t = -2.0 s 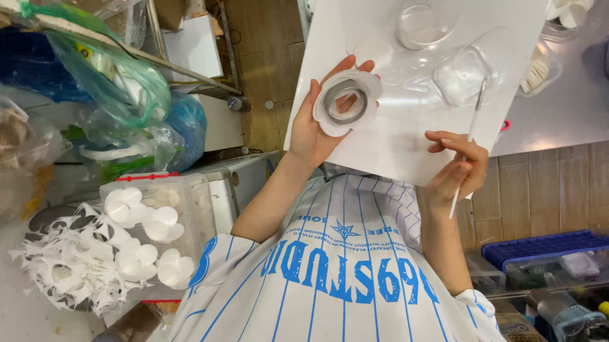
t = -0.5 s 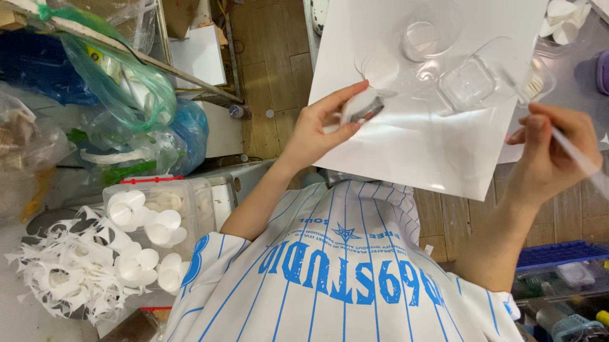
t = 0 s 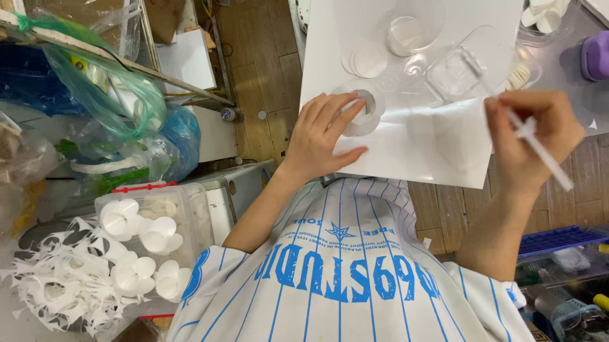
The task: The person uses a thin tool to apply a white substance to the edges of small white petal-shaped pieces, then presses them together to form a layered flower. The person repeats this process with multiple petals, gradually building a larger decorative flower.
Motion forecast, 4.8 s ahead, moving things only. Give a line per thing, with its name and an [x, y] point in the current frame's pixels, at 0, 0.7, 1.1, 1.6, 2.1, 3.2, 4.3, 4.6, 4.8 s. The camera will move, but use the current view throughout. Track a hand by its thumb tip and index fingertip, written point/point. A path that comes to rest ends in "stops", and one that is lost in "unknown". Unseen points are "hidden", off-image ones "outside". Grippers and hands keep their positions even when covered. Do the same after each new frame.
thin white brush: [519, 123] [408, 173] [429, 163] [420, 165] [416, 166] [440, 163] [427, 159] [421, 159] [443, 149]
left hand: [362, 146]/[361, 101] [358, 133]/[352, 125] [372, 80]/[365, 44] [373, 80]/[373, 47] [372, 79]/[376, 38] [371, 72]/[366, 44] [362, 72]/[368, 54] [371, 71]/[367, 54] [365, 61]/[363, 57]
right hand: [490, 98]/[502, 99] [395, 157]/[392, 148] [418, 148]/[420, 141] [409, 151]/[409, 143] [403, 151]/[403, 144] [440, 162]/[418, 143] [424, 154]/[401, 145] [416, 155]/[396, 146] [411, 143]/[413, 140]

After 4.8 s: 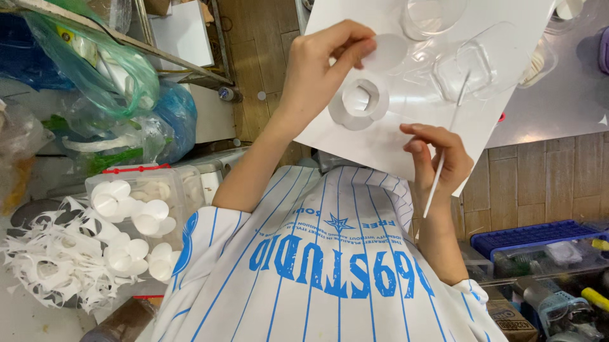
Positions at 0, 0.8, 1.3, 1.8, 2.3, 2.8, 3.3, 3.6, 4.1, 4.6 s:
thin white brush: [447, 144] [398, 119] [399, 114] [402, 114] [397, 116] [460, 117] [551, 99] [434, 171] [417, 176] [424, 173]
white layered flower on ring base: [359, 100] [359, 100] [359, 100] [359, 100] [359, 100] [369, 103] [370, 107] [369, 103] [370, 101] [364, 100]
round white petal: [383, 52] [351, 117] [352, 117] [354, 119] [355, 122] hidden hidden hidden hidden hidden
left hand: [370, 45]/[368, 40] [344, 101]/[336, 108] [345, 103]/[337, 110] [351, 106]/[340, 106] [359, 115]/[348, 108] [354, 119]/[359, 115] [365, 129]/[360, 117] [365, 124]/[358, 117] [364, 124]/[358, 116] [366, 58]/[347, 32]
right hand: [414, 137]/[416, 133] [368, 104]/[388, 117] [367, 103]/[387, 116] [366, 107]/[387, 116] [371, 117]/[378, 122] [456, 124]/[449, 93] [540, 81]/[526, 77] [417, 153]/[412, 141] [399, 157]/[392, 148] [406, 157]/[400, 148]

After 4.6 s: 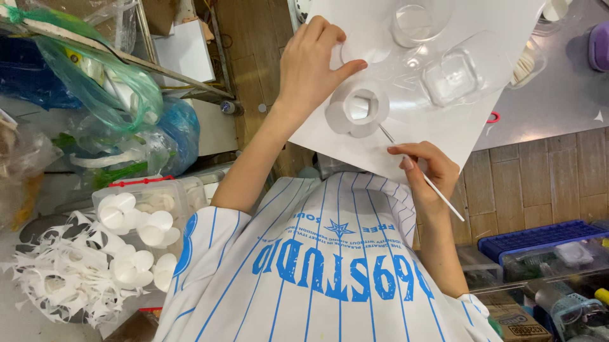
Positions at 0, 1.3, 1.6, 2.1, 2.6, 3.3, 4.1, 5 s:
thin white brush: [422, 173] [429, 134] [418, 140] [408, 151] [412, 151] [434, 145] [406, 137] [410, 131]
round white petal: hidden [380, 130] [369, 138] [364, 146] [371, 150] [383, 140] [359, 136] [360, 135]
left hand: [360, 65]/[341, 41] [359, 119]/[355, 114] [358, 123]/[356, 120] [360, 141]/[360, 135] [371, 147]/[373, 137] [355, 132]/[345, 83] [350, 124]/[340, 129] [363, 122]/[353, 115]
right hand: [404, 158]/[397, 150] [392, 127]/[397, 130] [382, 138]/[388, 136] [374, 147]/[380, 146] [379, 151]/[383, 149] [396, 147]/[403, 139] [375, 125]/[397, 136] [372, 122]/[400, 131]

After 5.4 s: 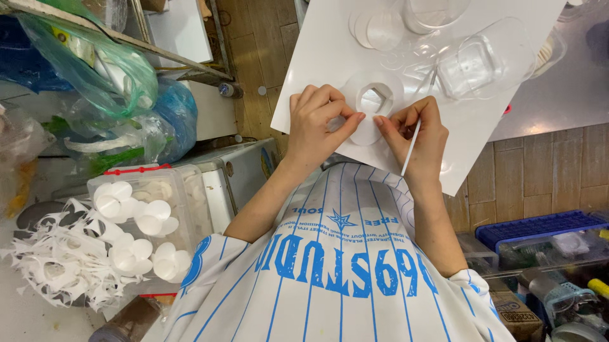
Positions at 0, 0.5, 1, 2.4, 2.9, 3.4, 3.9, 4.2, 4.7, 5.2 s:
thin white brush: [421, 120] [418, 118] [421, 114] [420, 178] [437, 165] [456, 155] [470, 143] [425, 142] [412, 126] [411, 123]
round white petal: hidden hidden hidden hidden hidden [388, 43] [421, 133] [376, 138] [363, 125] [362, 124]
left hand: [364, 118]/[351, 121] [372, 121]/[367, 112] [375, 124]/[371, 109] [373, 128]/[365, 116] [382, 54]/[374, 8] [389, 45]/[372, 39] [384, 131]/[375, 121] [365, 121]/[354, 113] [357, 111]/[346, 116] [358, 108]/[345, 114]
right hand: [377, 115]/[408, 122] [379, 120]/[393, 121] [385, 121]/[389, 116] [407, 158]/[403, 148] [428, 149]/[427, 137] [455, 146]/[437, 125] [441, 128]/[449, 127] [393, 130]/[409, 134] [376, 108]/[404, 115] [374, 109]/[402, 113]

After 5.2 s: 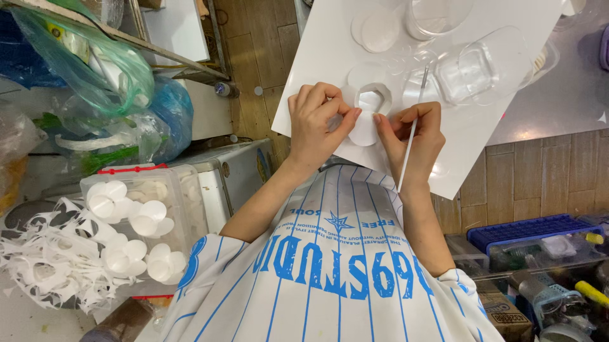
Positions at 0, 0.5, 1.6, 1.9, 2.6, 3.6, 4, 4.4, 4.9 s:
thin white brush: [413, 129] [414, 126] [548, 75] [502, 160] [422, 179] [437, 159] [467, 126] [424, 127] [419, 122]
round white petal: hidden hidden hidden hidden hidden hidden [377, 67] [373, 131] [367, 125]
left hand: [361, 113]/[348, 118] [368, 123]/[365, 115] [378, 129]/[371, 121] [372, 127]/[364, 117] [367, 128]/[359, 121] [378, 56]/[377, 18] [373, 62]/[365, 50] [366, 127]/[361, 122] [357, 111]/[347, 116]
right hand: [377, 115]/[405, 118] [378, 117]/[403, 121] [504, 61]/[519, 74] [475, 122]/[488, 121] [413, 158]/[423, 163] [430, 147]/[436, 143] [431, 126]/[432, 117] [388, 124]/[392, 118] [383, 112]/[405, 122]

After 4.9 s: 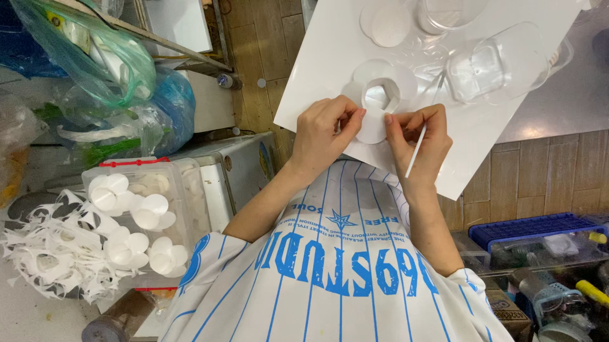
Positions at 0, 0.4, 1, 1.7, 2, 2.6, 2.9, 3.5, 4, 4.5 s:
thin white brush: [425, 125] [423, 123] [430, 111] [539, 143] [559, 99] [423, 186] [416, 192] [443, 178] [450, 161] [467, 92]
white layered flower on ring base: [381, 95] [381, 95] [381, 95] [394, 101] [393, 106] [395, 106] [395, 107] [386, 106] stops
left hand: [362, 113]/[352, 118] [366, 111]/[355, 112] [382, 121]/[372, 114] [383, 126]/[383, 116] [379, 121]/[378, 114] [379, 122]/[376, 115] [379, 123]/[376, 116] [388, 62]/[388, 13] [385, 61]/[389, 14] [388, 51]/[382, 21]
right hand: [389, 114]/[411, 125] [387, 113]/[411, 125] [391, 121]/[401, 123] [564, 129]/[524, 100] [562, 72]/[527, 78] [416, 171]/[414, 158] [411, 175]/[408, 163] [438, 167]/[441, 158] [415, 157]/[422, 141] [416, 109]/[423, 95]

